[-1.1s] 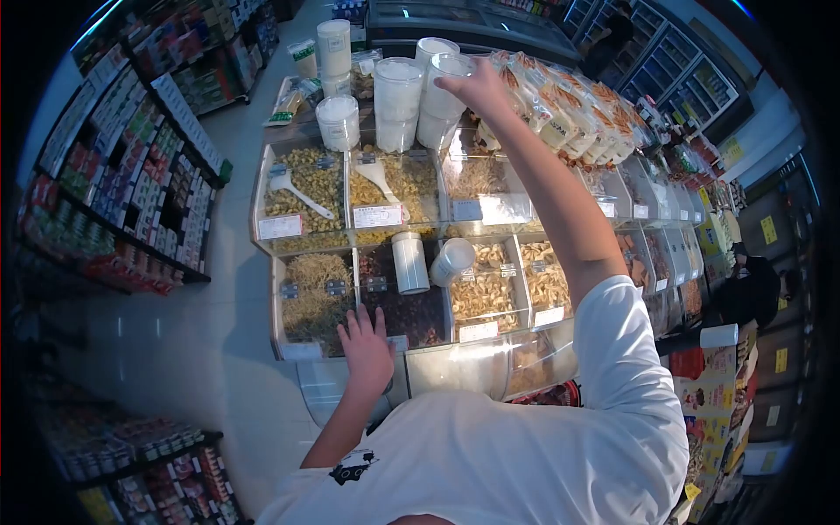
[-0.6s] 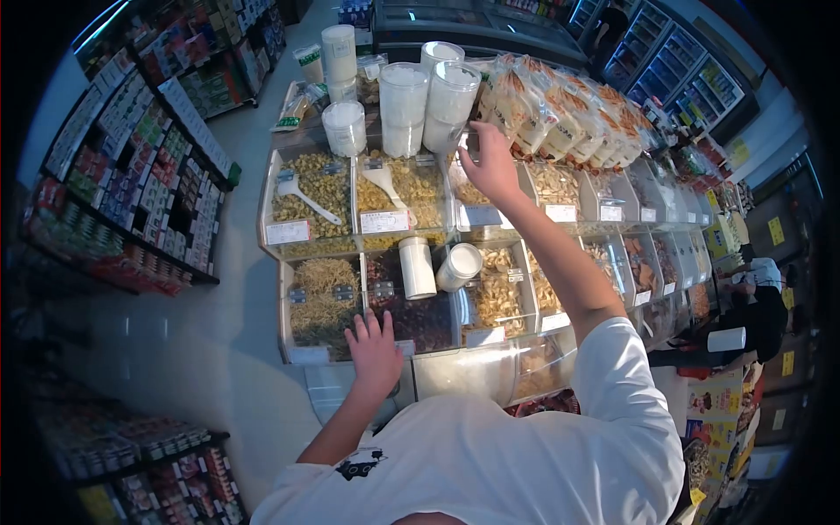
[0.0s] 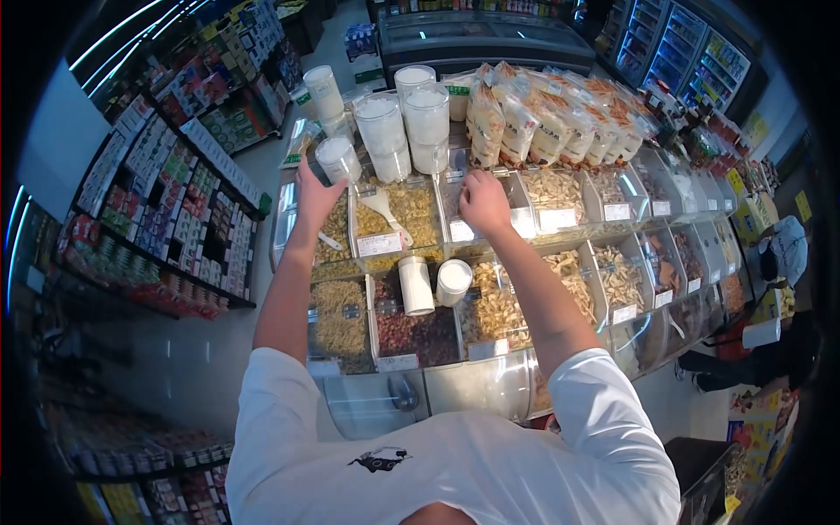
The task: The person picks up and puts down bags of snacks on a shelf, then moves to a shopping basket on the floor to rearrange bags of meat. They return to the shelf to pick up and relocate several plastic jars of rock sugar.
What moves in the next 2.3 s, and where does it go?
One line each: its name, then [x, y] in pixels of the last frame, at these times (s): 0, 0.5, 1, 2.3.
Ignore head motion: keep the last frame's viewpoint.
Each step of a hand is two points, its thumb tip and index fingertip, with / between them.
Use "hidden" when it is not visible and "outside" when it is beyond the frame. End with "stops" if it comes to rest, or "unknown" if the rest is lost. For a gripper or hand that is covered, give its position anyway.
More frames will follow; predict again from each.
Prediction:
left hand: [343, 180]/[304, 157] [365, 168]/[338, 156] [364, 170]/[338, 156] [359, 178]/[335, 160]

